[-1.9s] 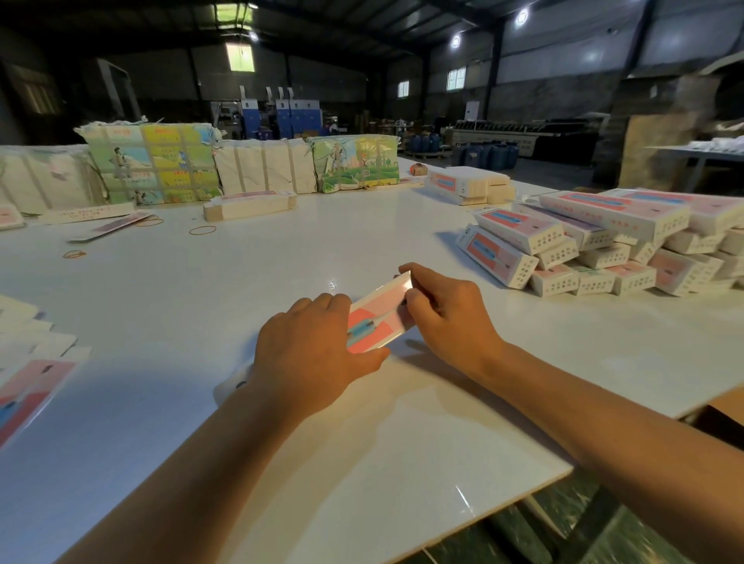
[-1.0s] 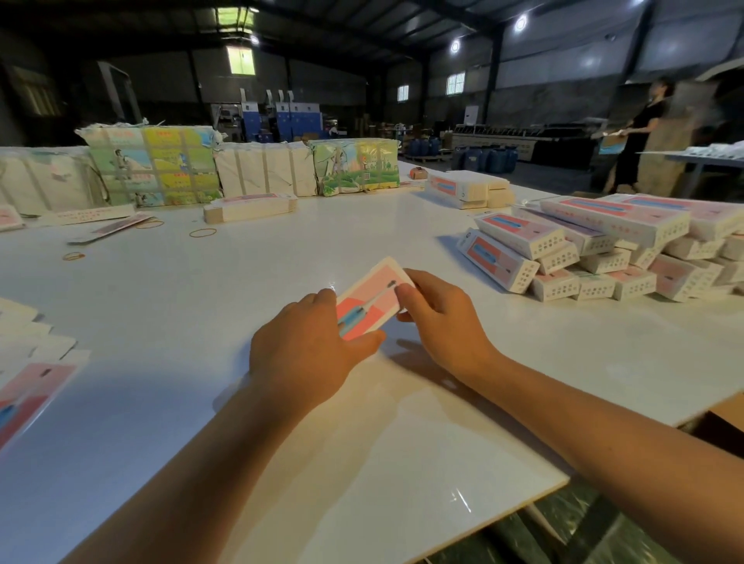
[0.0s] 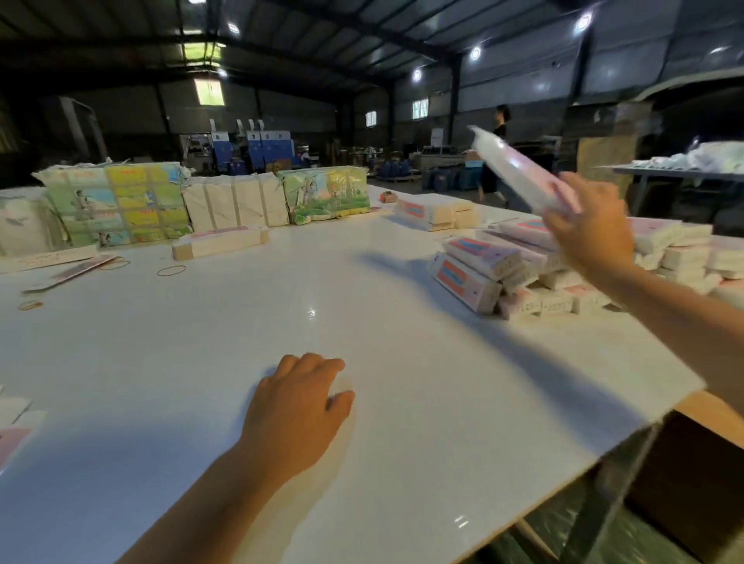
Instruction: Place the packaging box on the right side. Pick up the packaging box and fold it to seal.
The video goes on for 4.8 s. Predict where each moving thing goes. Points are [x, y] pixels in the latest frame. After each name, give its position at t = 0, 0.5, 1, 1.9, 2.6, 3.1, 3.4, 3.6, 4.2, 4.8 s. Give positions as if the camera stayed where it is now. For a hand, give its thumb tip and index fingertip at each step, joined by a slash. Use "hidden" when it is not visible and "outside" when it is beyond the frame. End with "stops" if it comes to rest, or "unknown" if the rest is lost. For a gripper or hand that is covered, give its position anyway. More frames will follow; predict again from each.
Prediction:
pink and white toothbrush box: [529, 180] [627, 227] [618, 264] stops
pink and white toothbrush box: outside outside outside outside [242, 432] [259, 417] [293, 384] [302, 378] [281, 370] [290, 376]
left hand: [350, 376]/[351, 344] [348, 379]/[354, 359] [345, 381]/[343, 362] outside [295, 343]/[291, 367] [316, 325]/[320, 323] [367, 378]/[328, 307] [365, 386]/[326, 320] [351, 360]/[307, 342] [355, 366]/[310, 343]
right hand: [552, 209]/[559, 178] [638, 260]/[643, 239] [363, 338]/[349, 331] [364, 352]/[356, 360] [367, 352]/[361, 360] [349, 342]/[337, 338] [370, 331]/[369, 334] [374, 329]/[367, 332] [375, 318]/[359, 328] [364, 330]/[364, 287]

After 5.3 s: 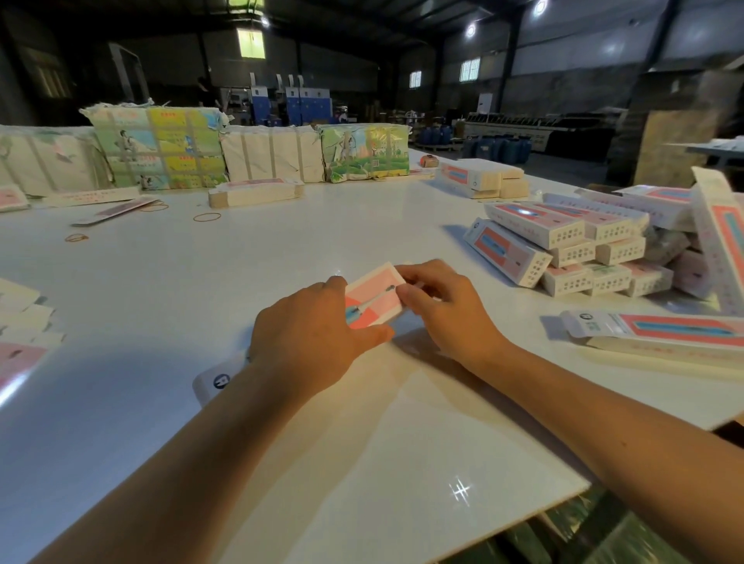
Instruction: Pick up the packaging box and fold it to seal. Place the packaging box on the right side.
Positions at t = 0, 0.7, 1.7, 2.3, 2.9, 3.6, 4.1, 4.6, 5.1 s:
pink and white toothbrush box: [325, 322] [349, 331] [346, 333] [345, 327] [339, 334] [349, 329] [396, 306] [563, 102] outside
left hand: [389, 316]/[343, 296] [396, 315]/[349, 289] [404, 326]/[359, 296] [397, 321]/[359, 287] [400, 323]/[357, 296] [398, 317]/[355, 291] unknown
right hand: [401, 282]/[386, 270] [403, 260]/[386, 297] [413, 277]/[389, 265] [420, 274]/[397, 246] [400, 280]/[384, 261] [398, 277]/[387, 254] [379, 350]/[375, 255] [531, 176]/[534, 148] outside

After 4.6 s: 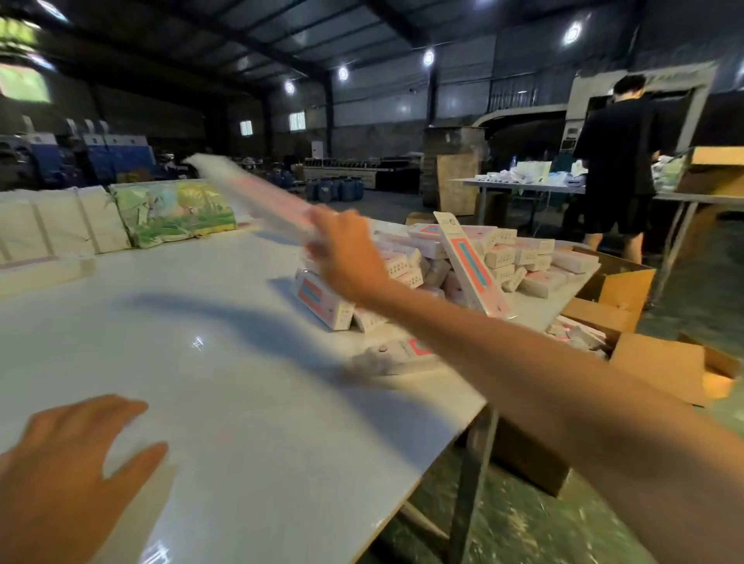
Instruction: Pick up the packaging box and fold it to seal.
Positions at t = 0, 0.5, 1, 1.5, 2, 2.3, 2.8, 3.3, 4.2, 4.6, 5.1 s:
pink and white toothbrush box: [265, 200] [469, 225] [255, 281] stops
pink and white toothbrush box: hidden hidden hidden hidden hidden outside [68, 496] [53, 500] [24, 451] [49, 455] [62, 461]
left hand: [144, 466]/[133, 434] [169, 442]/[170, 418] [160, 431]/[158, 408] outside outside outside [63, 423]/[65, 454] [73, 409]/[69, 440] [130, 406]/[61, 417] [155, 412]/[90, 407] [168, 419]/[105, 410]
right hand: [311, 238]/[310, 213] [469, 229]/[477, 219] [183, 399]/[184, 408] [197, 407]/[191, 425] [204, 400]/[203, 419] [192, 396]/[214, 414] [195, 398]/[189, 392] [197, 362]/[187, 391] [224, 332]/[209, 345] [190, 359]/[178, 333] [196, 369]/[180, 354]

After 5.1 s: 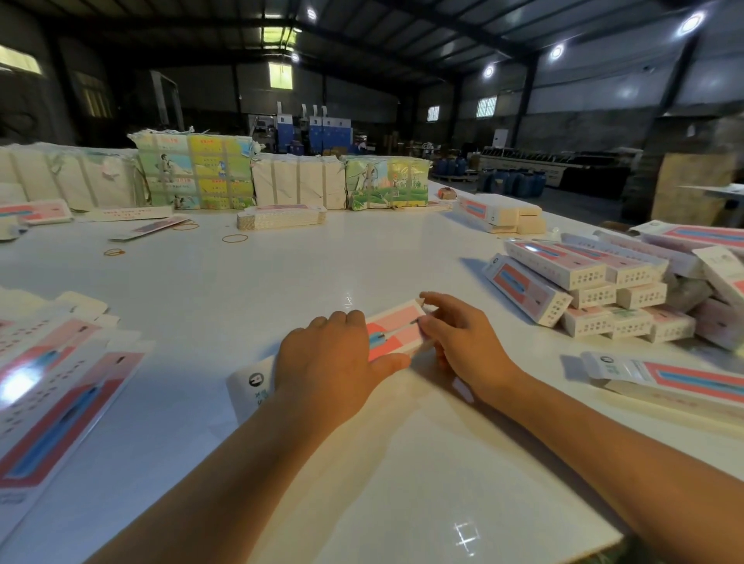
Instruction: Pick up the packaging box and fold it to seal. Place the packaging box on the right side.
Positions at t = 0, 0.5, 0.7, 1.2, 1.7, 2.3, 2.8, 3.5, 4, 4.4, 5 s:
pink and white toothbrush box: [343, 349] [345, 349] [344, 344] [312, 377] [317, 368] [318, 368] [314, 364] [597, 182] [614, 234] stops
pink and white toothbrush box: [49, 436] [49, 436] [49, 436] [49, 436] [49, 436] [49, 436] [49, 436] [49, 436] [49, 436] [49, 436] outside
left hand: [404, 347]/[357, 324] [406, 338]/[361, 320] [405, 333]/[359, 318] [405, 344]/[374, 315] [413, 350]/[374, 307] [405, 342]/[376, 302] [408, 342]/[366, 295] [406, 355]/[409, 345] [398, 354]/[403, 342] [390, 359]/[388, 348] [123, 408]/[42, 402]
right hand: [423, 315]/[412, 299] [423, 305]/[411, 294] [421, 297]/[456, 269] [397, 326]/[399, 345] [415, 319]/[387, 330] [406, 319]/[387, 327] [401, 333]/[383, 304] [613, 224]/[623, 211] [505, 226]/[498, 212] [412, 339]/[404, 343] [422, 346]/[415, 360]

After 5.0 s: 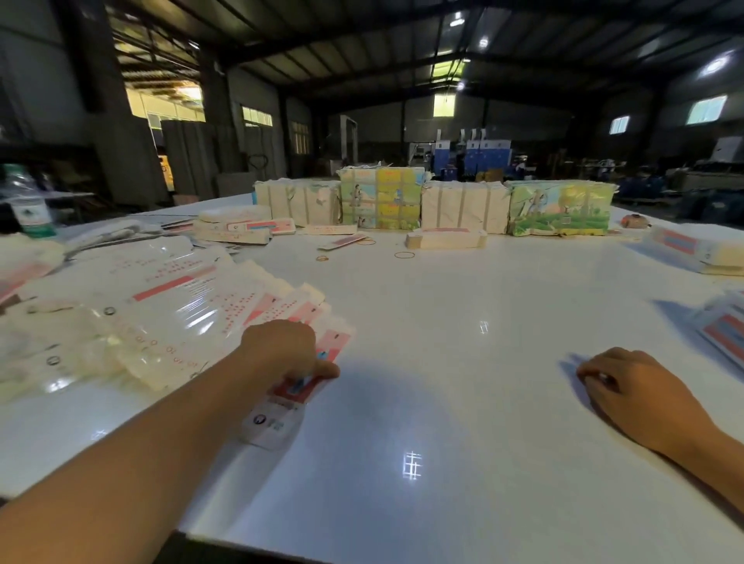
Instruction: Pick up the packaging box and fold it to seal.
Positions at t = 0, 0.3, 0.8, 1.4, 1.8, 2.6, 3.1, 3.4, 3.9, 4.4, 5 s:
pink and white toothbrush box: [296, 384] [298, 384] [486, 373] [514, 396] [538, 381] [497, 350] [505, 365] [507, 370] [516, 360] [523, 371] [529, 371]
left hand: [340, 371]/[297, 354] [340, 371]/[291, 337] [504, 319]/[492, 336] [530, 340]/[514, 361] [584, 419]/[538, 341] [552, 365]/[504, 341] [571, 383]/[518, 344] [572, 390]/[525, 343] [584, 371]/[527, 334] [591, 382]/[546, 335] [595, 383]/[556, 336]
right hand: [598, 385]/[588, 398] [596, 383]/[587, 392] [591, 371]/[588, 383] [606, 349]/[598, 366] [609, 369]/[591, 371] [642, 337]/[622, 341] [597, 352]/[604, 322] [594, 357]/[575, 354] [605, 333]/[644, 307] [604, 340]/[583, 348] [626, 350]/[598, 339]

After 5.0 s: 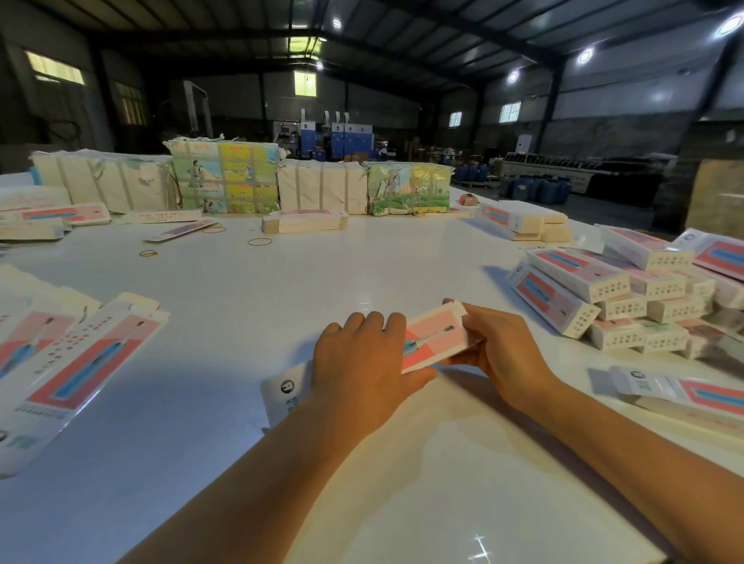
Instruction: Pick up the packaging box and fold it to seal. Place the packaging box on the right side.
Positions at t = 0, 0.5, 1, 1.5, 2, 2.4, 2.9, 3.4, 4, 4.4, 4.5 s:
pink and white toothbrush box: [378, 358] [375, 360] [365, 350] [441, 286] [622, 251] [604, 250] stops
pink and white toothbrush box: [79, 374] [79, 374] [79, 374] [79, 374] [79, 374] [79, 374] [79, 374] [72, 376] [235, 328] [337, 375] [338, 371]
left hand: [437, 356]/[402, 315] [436, 355]/[401, 307] [423, 347]/[386, 298] [409, 337]/[390, 289] [416, 364]/[422, 345] [404, 362]/[406, 347] [365, 334]/[361, 326] [105, 387]/[34, 356] [225, 292]/[219, 313] [322, 325]/[306, 356] [323, 325]/[307, 356]
right hand: [461, 318]/[438, 313] [451, 314]/[435, 325] [434, 326]/[420, 313] [448, 333]/[442, 287] [644, 267]/[644, 253] [488, 266]/[478, 261] [440, 342]/[443, 355] [449, 345]/[447, 358] [448, 338]/[450, 353] [446, 345]/[446, 354] [453, 333]/[438, 344]

